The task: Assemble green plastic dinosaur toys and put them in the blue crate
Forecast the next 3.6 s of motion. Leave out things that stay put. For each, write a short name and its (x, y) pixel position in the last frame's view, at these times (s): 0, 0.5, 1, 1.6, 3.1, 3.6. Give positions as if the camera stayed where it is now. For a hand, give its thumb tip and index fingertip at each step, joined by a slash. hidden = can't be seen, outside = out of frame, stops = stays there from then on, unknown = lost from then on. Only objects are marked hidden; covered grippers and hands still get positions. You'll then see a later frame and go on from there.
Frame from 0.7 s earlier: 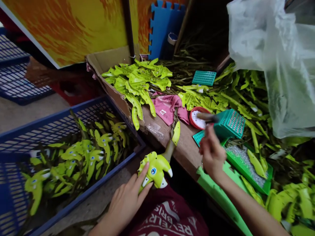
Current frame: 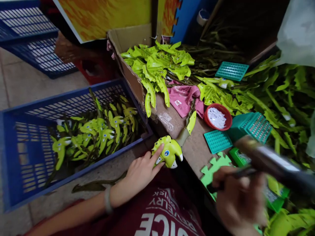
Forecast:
assembled green dinosaur toy: (169, 151) (150, 164) (164, 147) (165, 137) (199, 169) (196, 165)
black-handled hammer: (251, 169) (221, 162) (228, 178) stops
left hand: (159, 163)/(161, 145) (139, 177)/(149, 169) (157, 155)/(152, 138) (161, 147)/(156, 132) (185, 180)/(178, 181) (186, 178)/(180, 178)
right hand: (209, 167)/(209, 148) (225, 178)/(223, 163) (221, 116)/(216, 116) (221, 115)/(217, 114) (206, 209)/(192, 195) (200, 196)/(190, 186)

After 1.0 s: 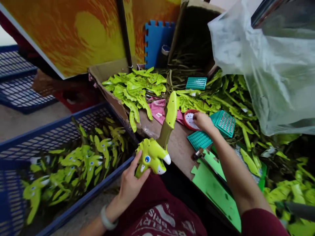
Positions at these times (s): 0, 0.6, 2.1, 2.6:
assembled green dinosaur toy: (152, 156) (152, 147) (175, 165) (174, 162)
left hand: (145, 166)/(139, 151) (148, 156)/(143, 144) (165, 177)/(164, 183) (165, 175)/(166, 180)
right hand: (196, 118)/(193, 119) (196, 117)/(193, 117) (183, 195)/(170, 188) (179, 187)/(169, 180)

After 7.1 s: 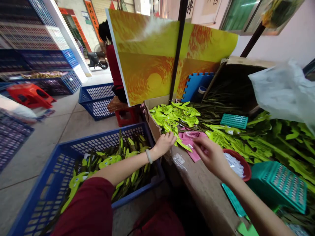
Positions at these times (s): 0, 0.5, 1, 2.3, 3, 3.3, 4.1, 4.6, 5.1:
green dinosaur half shell: (175, 136) (171, 128) (172, 128) (188, 144) stops
left hand: (171, 139)/(172, 137) (172, 138)/(172, 137) (170, 133)/(170, 132) (177, 141)/(178, 141) (179, 144)/(182, 144) (182, 147)/(179, 140) (178, 147)/(179, 141) (177, 150)/(179, 145) (180, 149)/(182, 145)
right hand: (195, 147)/(191, 145) (172, 119)/(173, 121) (175, 114)/(174, 115) (179, 128)/(182, 128) (183, 125)/(185, 126) (189, 124)/(190, 123) (181, 129)/(180, 129) (187, 128)/(185, 128) (192, 127)/(189, 127)

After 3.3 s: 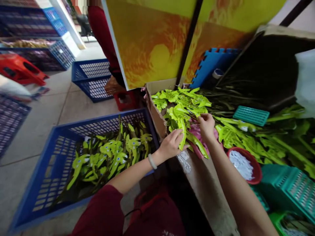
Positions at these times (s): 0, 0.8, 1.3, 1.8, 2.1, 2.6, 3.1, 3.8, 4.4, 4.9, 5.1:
green dinosaur half shell: (181, 123) (179, 122) (181, 125) (184, 122) (184, 124) (185, 123) (188, 125) (186, 125) (186, 127) (185, 128) (184, 132)
left hand: (187, 144)/(185, 135) (183, 143)/(185, 137) (182, 147)/(185, 142) (184, 146)/(187, 142) (184, 147)/(188, 143) (182, 147)/(187, 144) (184, 150)/(184, 151) (183, 151)/(182, 151) (182, 153)/(181, 154) (181, 145)/(185, 146) (178, 145)/(185, 146)
right hand: (197, 116)/(198, 116) (188, 122)/(186, 122) (194, 122)/(191, 121) (200, 121)/(197, 120) (196, 123)/(196, 124) (195, 123)/(196, 126) (195, 124)/(194, 125) (195, 127)/(194, 130) (196, 128)/(196, 130) (197, 131)/(196, 127) (194, 137)/(193, 133)

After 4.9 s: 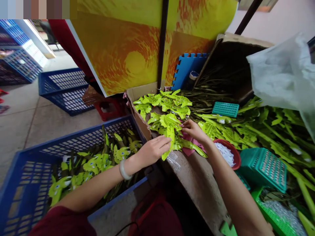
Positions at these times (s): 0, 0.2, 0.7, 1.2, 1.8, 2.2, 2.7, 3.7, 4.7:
green dinosaur half shell: (170, 129) (169, 133) (170, 134) (172, 134) (173, 134) (173, 131) (172, 133) (174, 138) (175, 138)
left hand: (166, 146)/(171, 147) (164, 147)/(171, 147) (165, 149)/(172, 147) (169, 155)/(174, 153) (173, 156)/(178, 153) (171, 154)/(177, 152) (170, 158)/(176, 155) (172, 165)/(174, 163) (172, 163)/(175, 162)
right hand: (182, 130)/(181, 126) (181, 136)/(179, 132) (184, 140)/(183, 139) (187, 141)/(184, 136) (188, 144)/(187, 141) (188, 136)/(187, 136) (183, 132)/(182, 129) (187, 130)/(187, 131) (189, 137)/(188, 137)

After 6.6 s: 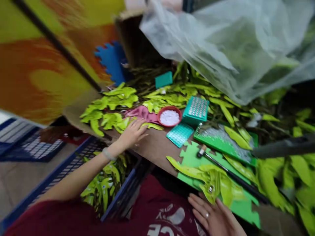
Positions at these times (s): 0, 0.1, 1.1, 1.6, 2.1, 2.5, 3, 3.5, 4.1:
green dinosaur half shell: (207, 178) (207, 178) (207, 178) (207, 178) (207, 178) (213, 176) (215, 177) (214, 173) (216, 176)
dark olive plastic lever piece: hidden hidden hidden hidden (179, 119) (185, 158) (187, 159) (187, 156) (187, 157)
left hand: (153, 135)/(155, 130) (162, 144)/(165, 137) (153, 79)/(152, 73) unknown

